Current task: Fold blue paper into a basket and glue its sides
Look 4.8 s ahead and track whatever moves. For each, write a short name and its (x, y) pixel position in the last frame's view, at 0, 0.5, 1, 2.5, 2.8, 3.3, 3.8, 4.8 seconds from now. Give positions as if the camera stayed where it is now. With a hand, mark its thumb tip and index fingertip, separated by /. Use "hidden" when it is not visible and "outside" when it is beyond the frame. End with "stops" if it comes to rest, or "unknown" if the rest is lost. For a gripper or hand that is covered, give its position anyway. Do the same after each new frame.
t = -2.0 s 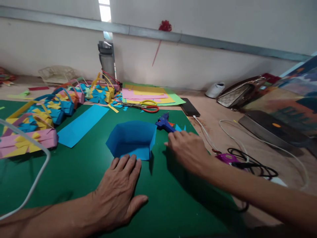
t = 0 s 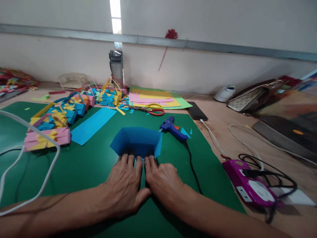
blue folded paper basket: (137, 143) (135, 142) (135, 141) (135, 144) (135, 143) (134, 144) (133, 145) (134, 131)
left hand: (150, 188)/(143, 158) (153, 187)/(143, 157) (154, 186)/(144, 156) (152, 185)/(144, 160) (152, 186)/(147, 163) (149, 186)/(147, 165) (152, 192)/(152, 163) (149, 175)/(145, 157)

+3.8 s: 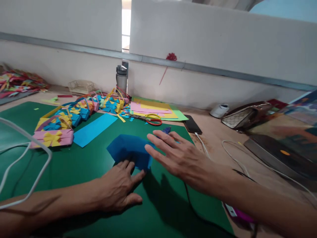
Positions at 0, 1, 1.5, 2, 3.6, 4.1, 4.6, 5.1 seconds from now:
blue folded paper basket: (130, 151) (132, 138) (140, 130) (133, 144) (137, 166) (139, 165) (138, 169) (134, 170)
left hand: (143, 198)/(145, 170) (142, 180)/(140, 163) (120, 145)/(116, 149) (122, 141)/(119, 152) (119, 144)/(117, 148) (126, 147)/(115, 148) stops
right hand: (164, 157)/(148, 151) (148, 140)/(149, 141) (147, 136)/(145, 139) (140, 164)/(134, 159) (144, 143)/(145, 143) (164, 158)/(160, 160) (160, 192)/(153, 175) (155, 206)/(148, 190)

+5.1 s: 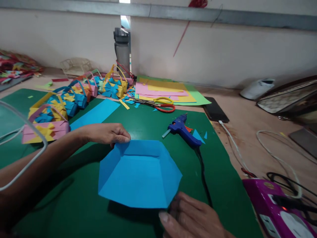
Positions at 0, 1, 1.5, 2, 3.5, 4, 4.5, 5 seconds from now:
blue folded paper basket: (140, 174) (145, 162) (147, 167) (156, 163) (148, 153) stops
left hand: (130, 144)/(117, 145) (131, 142)/(117, 144) (132, 142)/(119, 147) (135, 139)/(122, 144) (118, 159)/(129, 152) (136, 196)/(137, 181) (139, 203)/(139, 177) (135, 186)/(139, 177)
right hand: (168, 228)/(158, 213) (169, 223)/(157, 208) (169, 220)/(159, 212) (169, 198)/(159, 181) (145, 169)/(142, 150) (146, 170)/(142, 150) (150, 168)/(145, 152) (147, 198)/(143, 186)

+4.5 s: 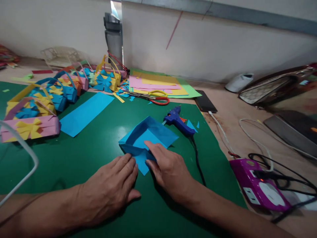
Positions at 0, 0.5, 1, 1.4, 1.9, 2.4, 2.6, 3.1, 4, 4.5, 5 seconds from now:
left hand: (141, 192)/(139, 168) (136, 176)/(139, 168) (139, 165)/(138, 167) (138, 171)/(138, 168) (136, 171)/(138, 169) (135, 172)/(136, 172) (135, 173)/(137, 172) (137, 177)/(140, 168) (137, 177)/(140, 168) (138, 181)/(140, 168) (138, 181)/(140, 168)
right hand: (150, 158)/(144, 143) (149, 186)/(144, 175) (147, 172)/(146, 173) (147, 167)/(147, 174) (147, 163)/(148, 171) (146, 161)/(149, 170) (146, 162)/(149, 170) (146, 161)/(149, 171) (147, 161)/(150, 171) (149, 158)/(150, 164) (156, 177)/(145, 167)

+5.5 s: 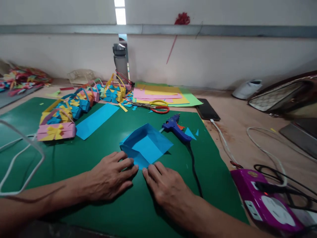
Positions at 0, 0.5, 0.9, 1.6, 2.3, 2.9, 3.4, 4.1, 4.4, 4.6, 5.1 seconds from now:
blue folded paper basket: (146, 145) (146, 145) (146, 145) (145, 145) (146, 144) (146, 145) (146, 145) (145, 144) (146, 147) (135, 157) (133, 162)
left hand: (132, 183)/(139, 169) (130, 182)/(136, 169) (129, 178)/(135, 170) (130, 177)/(132, 173) (136, 185)/(140, 166) (136, 185)/(132, 179) (135, 183)/(131, 180) (136, 168)/(149, 162) (133, 162)/(134, 164) (120, 153)/(120, 157) (114, 163)/(124, 159)
right hand: (152, 181)/(145, 173) (152, 181)/(146, 175) (153, 178)/(146, 174) (156, 179)/(141, 168) (156, 180)/(145, 170) (157, 180)/(146, 170) (153, 180)/(136, 167) (169, 176)/(157, 174) (180, 168)/(161, 162) (179, 165)/(160, 158) (151, 168)/(146, 169)

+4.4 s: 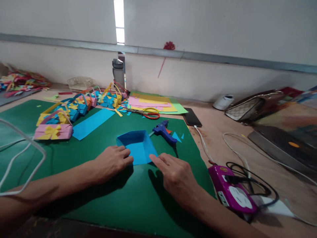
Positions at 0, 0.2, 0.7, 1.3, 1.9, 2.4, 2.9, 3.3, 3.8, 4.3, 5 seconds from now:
blue folded paper basket: (137, 147) (127, 156) (125, 158) (120, 152) (119, 149) (121, 151) (122, 148) (120, 146) (119, 146) (120, 149) (119, 149)
left hand: (125, 161)/(125, 163) (114, 151)/(113, 156) (108, 158)/(117, 156) (105, 171)/(109, 174) (104, 167)/(116, 165) (106, 170)/(112, 169) (104, 168)/(115, 165) (106, 167)/(116, 162) (109, 168)/(114, 167) (106, 170)/(112, 169) (107, 169)/(112, 169)
right hand: (164, 162)/(149, 158) (163, 159)/(148, 154) (141, 164)/(136, 166) (133, 152)/(131, 155) (130, 149)/(129, 152) (137, 169)/(133, 167) (132, 174)/(127, 170) (130, 175)/(124, 168) (130, 169)/(126, 164) (131, 171)/(125, 166) (127, 175)/(121, 169)

